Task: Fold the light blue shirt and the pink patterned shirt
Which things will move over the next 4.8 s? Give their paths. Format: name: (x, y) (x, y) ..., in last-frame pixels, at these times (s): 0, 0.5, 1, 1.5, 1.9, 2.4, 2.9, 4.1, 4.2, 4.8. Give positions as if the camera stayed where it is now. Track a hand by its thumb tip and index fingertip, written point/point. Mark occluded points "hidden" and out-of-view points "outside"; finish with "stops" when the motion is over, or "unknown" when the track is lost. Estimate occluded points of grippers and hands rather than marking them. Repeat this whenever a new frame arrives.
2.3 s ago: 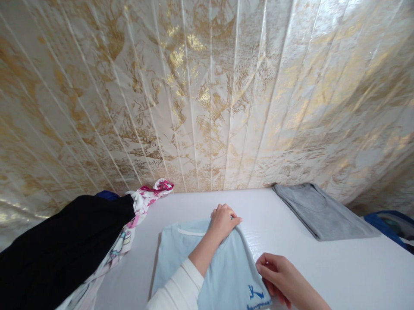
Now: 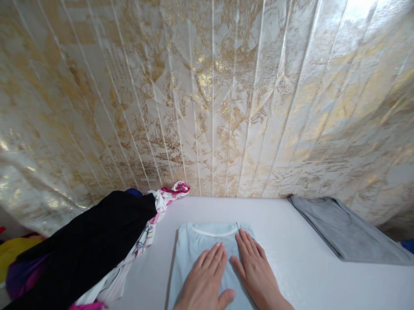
light blue shirt: (228, 267) (228, 267) (198, 265) (199, 261) (205, 261) (207, 267) (208, 269) (217, 264) stops
left hand: (227, 286)/(225, 250) (201, 278)/(200, 247) (184, 288)/(178, 255) (174, 289)/(172, 252) (169, 281)/(169, 253) (171, 293)/(175, 259) (171, 291)/(181, 267) (205, 247)/(200, 228) (198, 238)/(196, 222) (169, 255)/(173, 240)
right hand: (232, 256)/(235, 235) (229, 249)/(227, 229) (189, 226)/(186, 224) (182, 228)/(180, 230) (182, 224)/(190, 229) (186, 231)/(183, 222) (186, 225)/(182, 224) (233, 255)/(237, 233) (233, 255)/(236, 234) (227, 266)/(230, 237)

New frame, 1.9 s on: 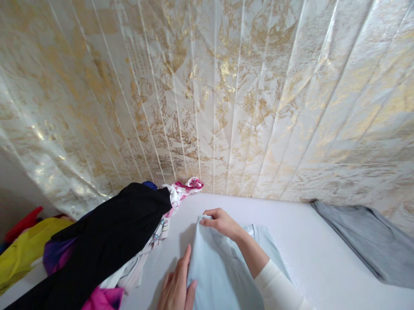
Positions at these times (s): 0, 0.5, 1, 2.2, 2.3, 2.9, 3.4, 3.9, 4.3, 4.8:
left hand: (185, 277)/(185, 249) (187, 288)/(190, 255) (187, 287)/(196, 263) (220, 246)/(215, 226) (213, 237)/(211, 219) (185, 251)/(188, 236) (187, 273)/(188, 270) (190, 262)/(192, 267) (190, 257)/(189, 271) (188, 258)/(186, 276)
right hand: (199, 222)/(206, 227) (201, 228)/(197, 219) (200, 222)/(197, 220) (250, 258)/(254, 236) (250, 259)/(253, 236) (244, 269)/(248, 240) (237, 276)/(241, 247) stops

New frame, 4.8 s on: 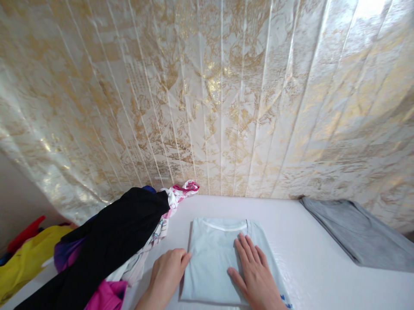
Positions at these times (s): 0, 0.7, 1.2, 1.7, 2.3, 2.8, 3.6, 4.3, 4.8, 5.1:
left hand: (186, 253)/(184, 269) (211, 254)/(208, 234) (217, 244)/(211, 224) (269, 264)/(261, 239) (266, 274)/(259, 242) (216, 250)/(216, 233) unknown
right hand: (230, 267)/(234, 242) (240, 258)/(245, 236) (237, 239)/(243, 223) (256, 220)/(255, 224) (256, 221)/(253, 220) (234, 244)/(236, 226) (250, 241)/(244, 224) (248, 241)/(242, 226) stops

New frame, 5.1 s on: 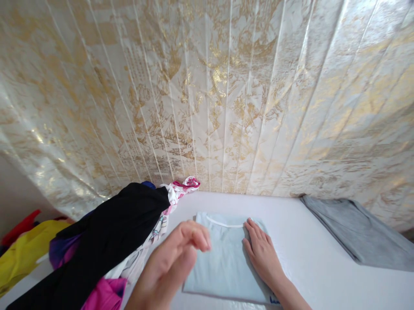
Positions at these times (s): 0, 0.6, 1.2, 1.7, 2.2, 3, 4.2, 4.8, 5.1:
light blue shirt: (228, 256) (226, 255) (225, 258) (229, 257) (228, 257) (232, 245) (235, 254) (230, 249) (228, 251)
left hand: (186, 258)/(193, 259) (185, 252)/(192, 250) (176, 262)/(193, 242) (185, 257)/(193, 254) (183, 262)/(195, 256) (211, 219)/(211, 220) (194, 291)/(206, 287) (215, 230)/(215, 224) (208, 217)/(211, 219)
right hand: (246, 239)/(244, 225) (220, 230)/(210, 214) (222, 237)/(215, 235) (232, 235)/(229, 234) (233, 237)/(234, 244) (261, 219)/(257, 215) (271, 293)/(258, 293) (235, 225)/(226, 223) (227, 232)/(219, 231)

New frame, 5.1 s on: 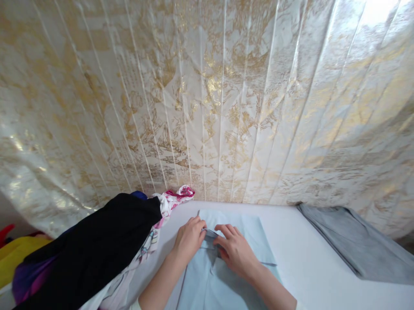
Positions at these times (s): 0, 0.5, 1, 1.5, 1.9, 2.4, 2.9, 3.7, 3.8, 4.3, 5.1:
left hand: (203, 230)/(206, 232) (198, 230)/(204, 230) (194, 233)/(201, 231) (192, 243)/(203, 243) (196, 229)/(194, 233) (196, 224)/(197, 227) (195, 231)/(195, 228) (209, 269)/(205, 244) (209, 273)/(202, 246) (207, 247)/(202, 228) (205, 243)/(209, 225)
right hand: (223, 247)/(215, 247) (214, 249)/(210, 245) (219, 242)/(214, 243) (221, 248)/(213, 248) (222, 254)/(208, 250) (222, 253)/(206, 248) (222, 247)/(208, 247) (200, 227)/(195, 218) (199, 228)/(196, 215) (207, 220)/(203, 209) (253, 247)/(246, 228)

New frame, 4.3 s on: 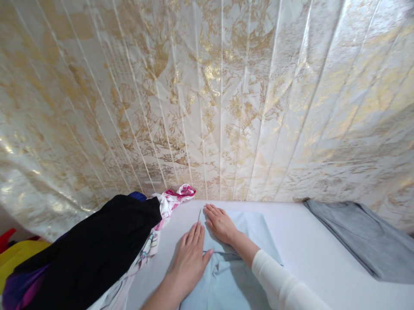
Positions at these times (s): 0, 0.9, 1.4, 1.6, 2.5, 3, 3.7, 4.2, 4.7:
light blue shirt: (230, 263) (230, 263) (230, 263) (231, 261) (235, 254) (237, 265) (234, 261) (238, 264) (237, 266)
right hand: (210, 220)/(205, 208) (260, 249)/(252, 228) unknown

